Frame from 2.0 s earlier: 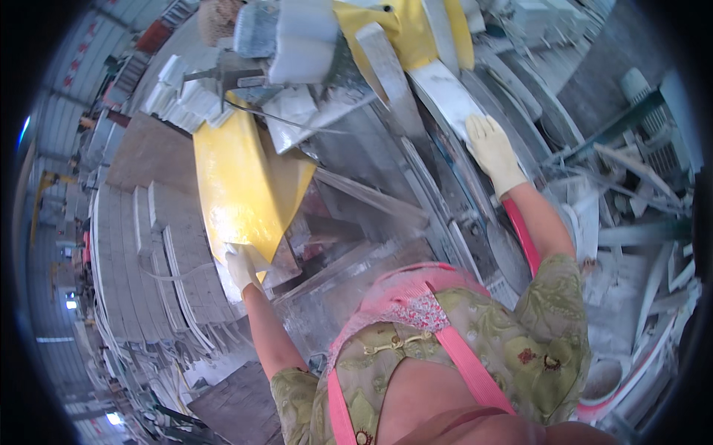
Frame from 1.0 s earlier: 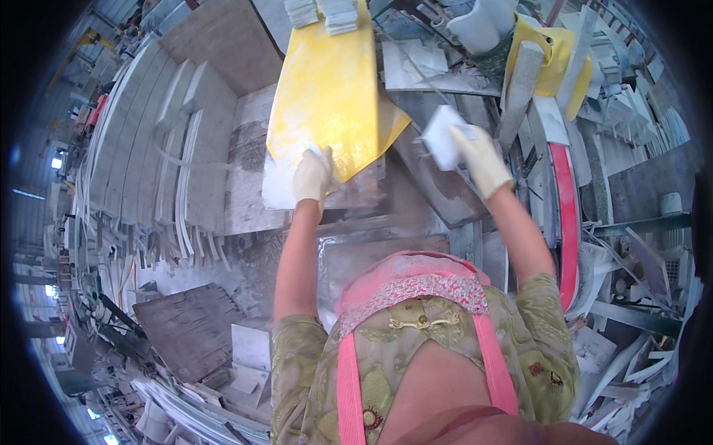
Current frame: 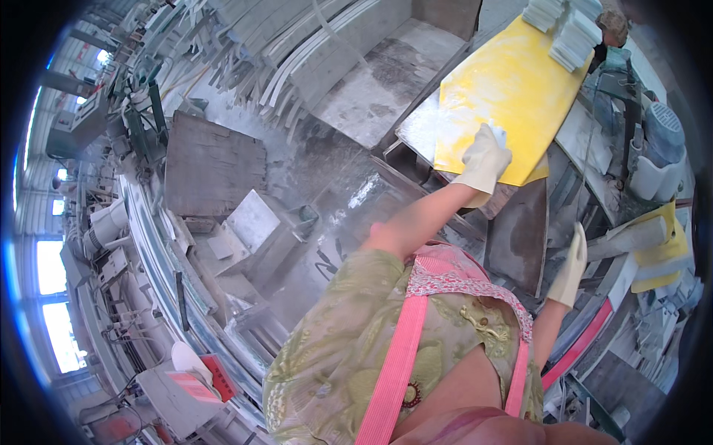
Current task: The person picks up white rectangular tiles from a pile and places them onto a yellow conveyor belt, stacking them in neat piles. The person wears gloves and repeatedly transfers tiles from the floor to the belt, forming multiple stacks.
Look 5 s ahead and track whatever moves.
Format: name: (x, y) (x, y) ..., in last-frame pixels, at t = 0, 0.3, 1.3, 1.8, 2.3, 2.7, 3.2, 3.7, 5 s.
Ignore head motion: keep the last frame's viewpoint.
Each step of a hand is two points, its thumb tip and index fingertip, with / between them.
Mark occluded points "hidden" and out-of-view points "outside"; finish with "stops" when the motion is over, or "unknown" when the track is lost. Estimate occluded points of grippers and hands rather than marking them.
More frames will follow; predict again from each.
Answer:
stack of white tiles: (497, 136) (494, 134) (487, 126) (485, 126) (455, 127) (464, 132) (481, 127) (484, 127) (503, 151)
left hand: (504, 152)/(483, 135) (502, 149)/(481, 132) (494, 142)/(474, 126) (495, 143)/(473, 126) (469, 122)/(460, 116) (477, 127)/(472, 125) (491, 141)/(469, 125) (492, 141)/(471, 124) (496, 123)/(486, 153)
right hand: (578, 236)/(578, 224) (601, 309)/(605, 308) (581, 320)/(590, 319) (566, 338)/(588, 325) (583, 317)/(601, 309) (607, 297)/(615, 295) (600, 288)/(612, 288) (588, 315)/(606, 297) (479, 157)/(511, 137)

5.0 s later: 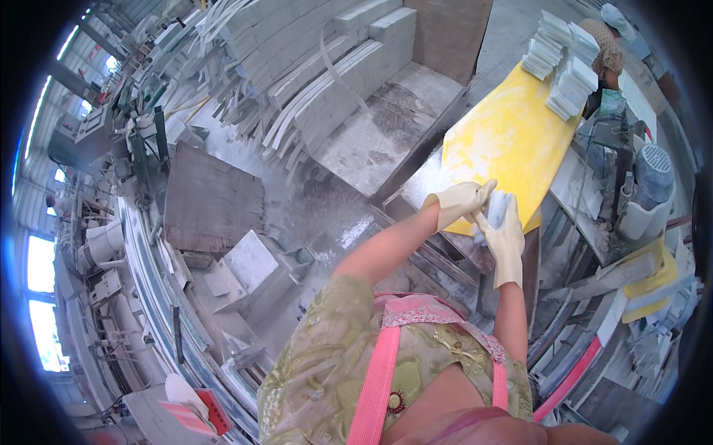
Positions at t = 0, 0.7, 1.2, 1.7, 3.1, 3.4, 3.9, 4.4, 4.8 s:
stack of white tiles: (499, 208) (495, 212) (519, 249) (523, 261) (516, 258) (521, 263) (531, 268) (540, 273) (545, 282)
left hand: (495, 184)/(484, 210) (413, 153)/(424, 155) (304, 149)/(308, 151) (306, 139)/(305, 136) (305, 139)/(299, 143) (298, 150)/(295, 148) (313, 174)/(311, 176) (319, 127)/(323, 128) (321, 126)/(325, 132)
right hand: (477, 215)/(507, 194) (488, 216)/(518, 195) (520, 254)/(545, 232) (520, 257)/(550, 248) (515, 250)/(546, 249) (520, 255)/(550, 256) unknown

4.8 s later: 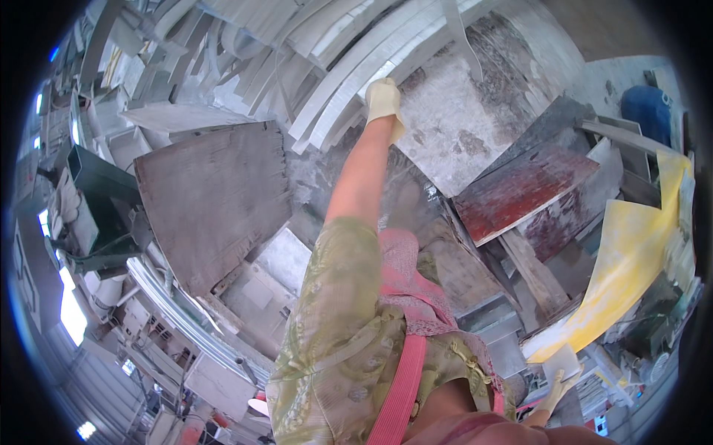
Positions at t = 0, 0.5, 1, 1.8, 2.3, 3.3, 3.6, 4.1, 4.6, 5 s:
stack of white tiles: (563, 365) (562, 354) (570, 340) (568, 345) (564, 355) (566, 347) (567, 348) (562, 334) (565, 322) (563, 318)
left hand: (390, 77)/(394, 84) (457, 134)/(452, 136) (552, 369)/(557, 358) (381, 92)/(384, 88) (362, 36)/(357, 30) (545, 373)/(545, 359) (570, 356)/(574, 335) (566, 343)/(576, 320) (572, 333)/(580, 308) (574, 326)/(582, 303)
right hand: (560, 369)/(579, 363) (562, 361)/(583, 357) (567, 344)/(585, 342) (569, 347)/(588, 344) (564, 359)/(582, 354) (556, 352)/(569, 347) (553, 354)/(574, 345) (550, 375)/(561, 368) (537, 386)/(551, 388) (547, 388)/(556, 389)

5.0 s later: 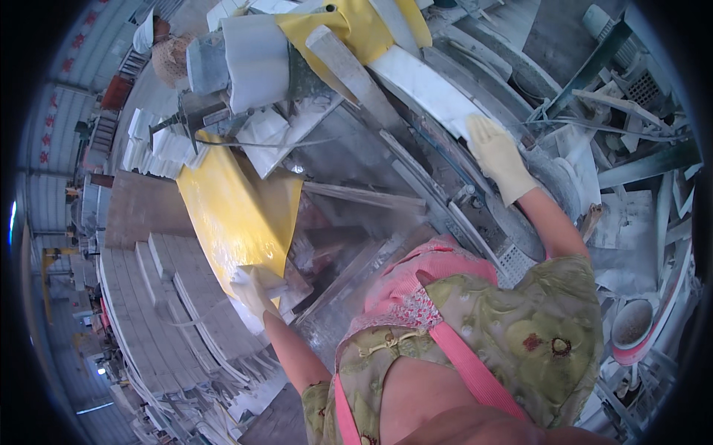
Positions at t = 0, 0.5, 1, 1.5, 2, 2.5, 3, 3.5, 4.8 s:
white rectangular tile: (474, 129) (452, 110) (316, 197) hidden hidden hidden hidden hidden hidden
white rectangular tile: hidden hidden hidden hidden hidden hidden hidden (473, 122) (443, 97)
left hand: (253, 266)/(230, 279) (261, 268)/(246, 284) (262, 259)/(253, 277) (253, 263)/(247, 274) (254, 270)/(234, 283) (257, 272)/(232, 287) (259, 273)/(238, 292) (260, 262)/(235, 282) (256, 267)/(233, 285)
right hand: (474, 140)/(470, 118) (461, 127)/(444, 100) (343, 168)/(344, 160) (260, 275)/(257, 257) (394, 105)/(400, 87) (383, 80)/(392, 57) (406, 91)/(406, 69) (471, 119)/(454, 89) (439, 103)/(429, 82)

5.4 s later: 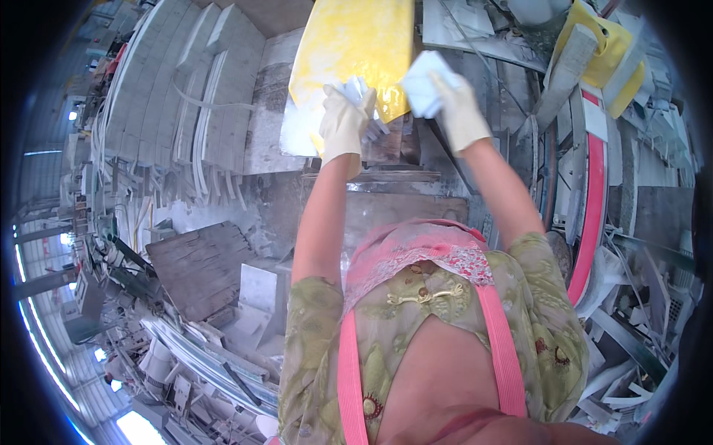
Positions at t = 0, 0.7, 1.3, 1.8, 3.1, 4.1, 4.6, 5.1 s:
stack of white tiles: (360, 102) (371, 102) (369, 100) (365, 101) (365, 91) (359, 95) (345, 112) (317, 105)
white rectangular tile: (595, 120) (595, 120) (590, 150) (589, 172) hidden hidden hidden hidden
left hand: (372, 92)/(328, 92) (367, 98)/(313, 89) (365, 98)/(314, 91) (365, 97)/(316, 90) (386, 100)/(319, 88) (381, 100)/(324, 93) (337, 111)/(315, 107) (310, 112)/(315, 102)
right hand: (435, 80)/(428, 80) (547, 91)/(543, 86) (577, 151)/(590, 137) (583, 181)/(591, 157) (375, 141)/(385, 98) (344, 83)/(341, 73) (371, 114)/(365, 104) (340, 78)/(341, 78)

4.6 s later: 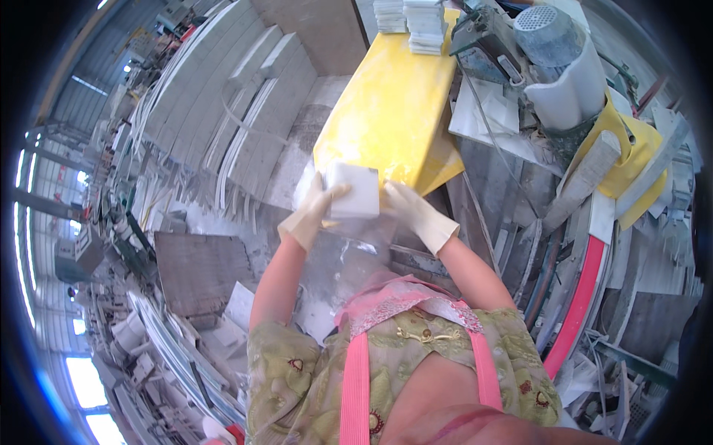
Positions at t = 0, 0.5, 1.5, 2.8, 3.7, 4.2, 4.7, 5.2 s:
stack of white tiles: (354, 190) (331, 177) outside outside outside outside outside outside
left hand: (348, 187)/(332, 173) (325, 180)/(335, 167) outside (383, 145)/(392, 136) outside outside outside outside
right hand: (381, 194)/(379, 181) (355, 160)/(359, 155) (372, 187)/(383, 165) (375, 181)/(383, 159) (382, 185)/(392, 160) stops

